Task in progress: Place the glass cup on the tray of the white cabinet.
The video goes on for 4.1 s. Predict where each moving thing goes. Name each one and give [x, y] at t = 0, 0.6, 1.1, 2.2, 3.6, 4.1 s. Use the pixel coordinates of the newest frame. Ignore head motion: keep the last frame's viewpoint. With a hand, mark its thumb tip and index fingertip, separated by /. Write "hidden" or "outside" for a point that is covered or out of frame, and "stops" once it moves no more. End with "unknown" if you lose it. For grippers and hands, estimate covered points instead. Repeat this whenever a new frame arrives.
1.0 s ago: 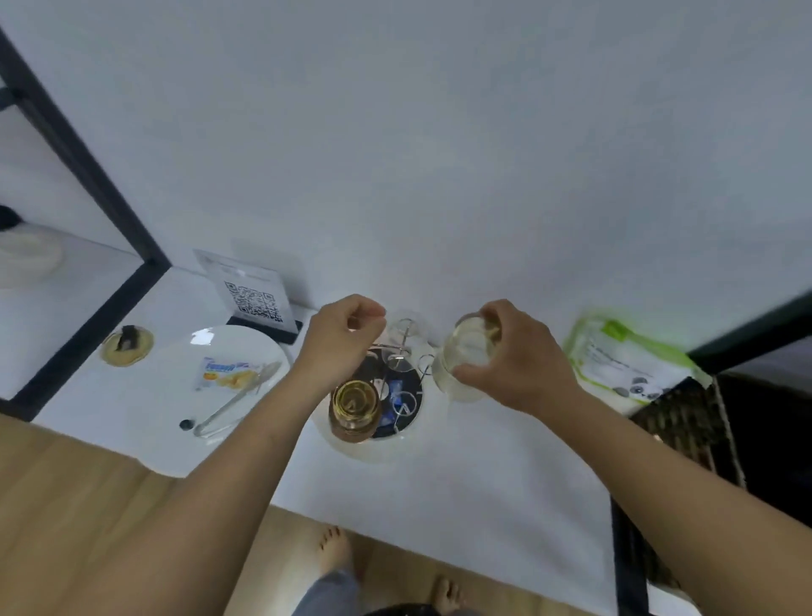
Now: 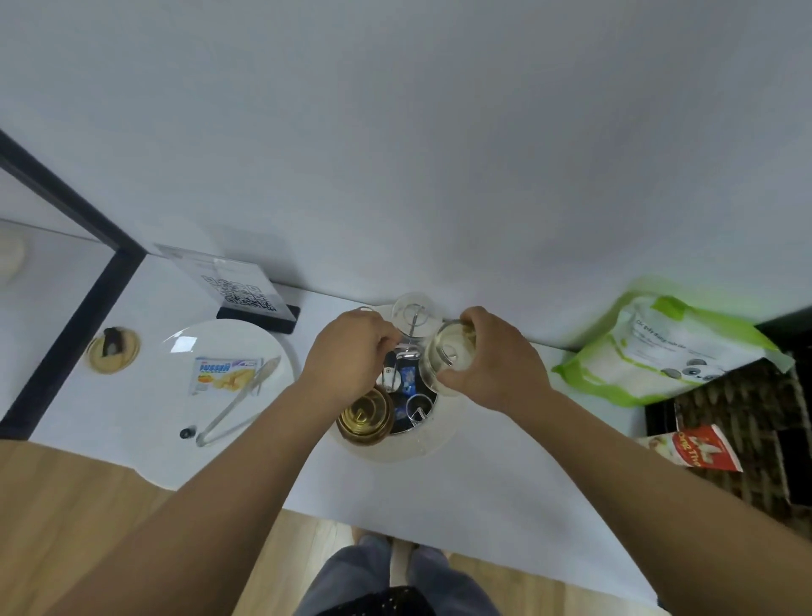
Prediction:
clear yellowish glass cup: [449, 356] [437, 362] [436, 353] [439, 356] [431, 365] [442, 362]
left hand: [376, 343]/[379, 358] [374, 346]/[390, 351] [373, 345]/[391, 351] [375, 344]/[395, 347] [369, 347]/[390, 350] [399, 344]/[398, 317]
right hand: [433, 370]/[458, 323] [420, 386]/[446, 344] [417, 377]/[446, 333] [424, 351]/[449, 300] [430, 374]/[423, 318] [449, 377]/[441, 320]

